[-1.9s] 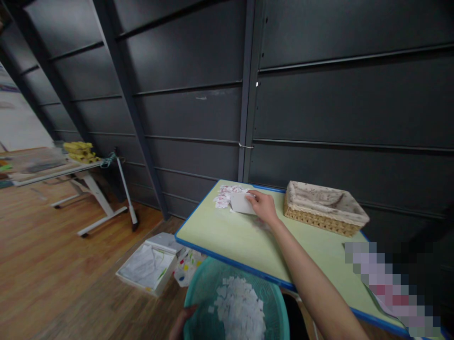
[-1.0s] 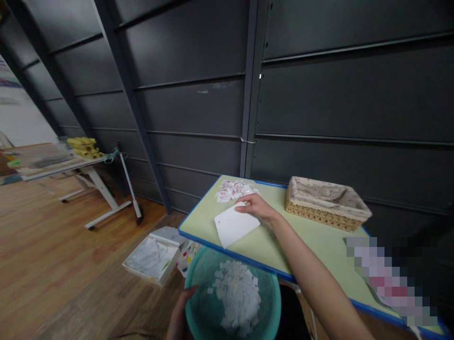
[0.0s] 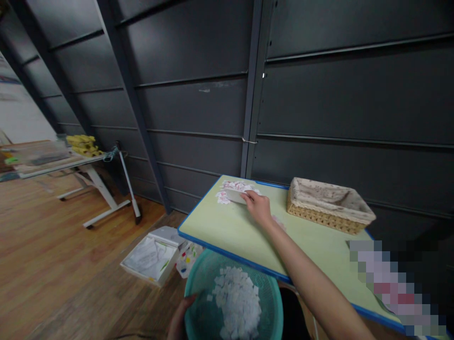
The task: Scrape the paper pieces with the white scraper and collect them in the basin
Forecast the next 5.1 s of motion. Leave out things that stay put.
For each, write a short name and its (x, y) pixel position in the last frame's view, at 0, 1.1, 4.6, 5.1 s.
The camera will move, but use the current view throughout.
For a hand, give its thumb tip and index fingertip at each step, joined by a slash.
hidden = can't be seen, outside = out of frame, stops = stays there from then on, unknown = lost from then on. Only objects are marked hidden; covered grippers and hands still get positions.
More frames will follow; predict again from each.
white plastic scraper: (236, 196) (235, 199) (249, 202) (250, 201)
right hand: (242, 196)/(241, 196) (242, 196)/(241, 197) (256, 191)/(256, 194) (259, 191)/(259, 196)

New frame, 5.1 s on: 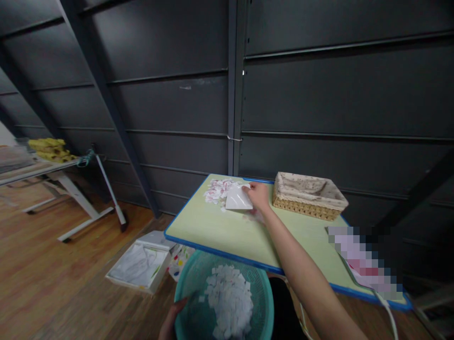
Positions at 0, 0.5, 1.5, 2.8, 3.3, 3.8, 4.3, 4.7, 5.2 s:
white plastic scraper: (238, 198) (237, 199) (240, 201) (246, 201) (246, 199) (243, 204) (243, 205) (246, 202) (246, 201)

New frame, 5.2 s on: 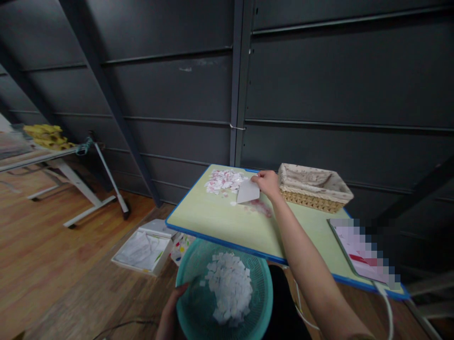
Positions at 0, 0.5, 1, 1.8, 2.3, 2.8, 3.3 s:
white plastic scraper: (248, 192) (245, 190) (240, 192) (233, 192) (236, 189) (233, 196) (234, 207)
right hand: (254, 179)/(256, 184) (253, 179)/(257, 184) (248, 181)/(249, 186) (241, 182)/(245, 187) (243, 180)/(248, 185) (238, 185)/(247, 189) (235, 195)/(243, 197)

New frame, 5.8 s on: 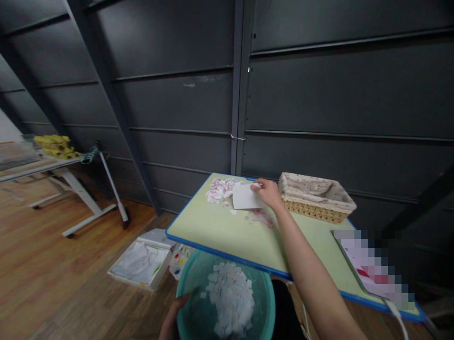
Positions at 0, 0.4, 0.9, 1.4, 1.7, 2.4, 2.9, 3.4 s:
white plastic scraper: (246, 196) (245, 199) (232, 227) (232, 228) (242, 192) (235, 195) (246, 196) (237, 220)
left hand: (191, 294)/(199, 288) (195, 295)/(200, 290) (193, 292)/(201, 283) (192, 292)/(199, 287) (191, 291)/(200, 283) (194, 292)/(196, 284) (193, 293)/(198, 281) (192, 289)/(192, 280)
right hand: (253, 187)/(251, 186) (251, 189)/(249, 188) (233, 210)/(232, 209) (231, 213)/(232, 212) (248, 183)/(249, 183) (243, 189)/(241, 187) (252, 188)/(252, 186) (237, 205)/(237, 207)

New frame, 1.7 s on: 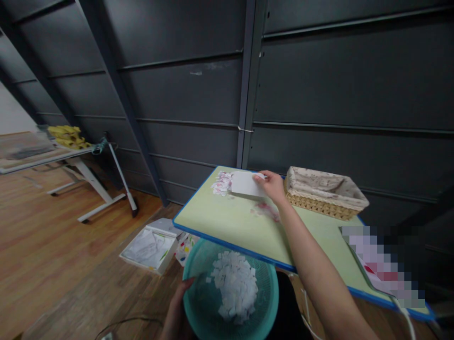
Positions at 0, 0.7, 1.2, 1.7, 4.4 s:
white plastic scraper: (247, 184) (240, 188) (251, 189) (241, 212) (243, 190)
right hand: (254, 176)/(254, 176) (248, 182)/(246, 180) (258, 181)/(257, 179) (242, 198)/(242, 199) (254, 189)/(257, 189)

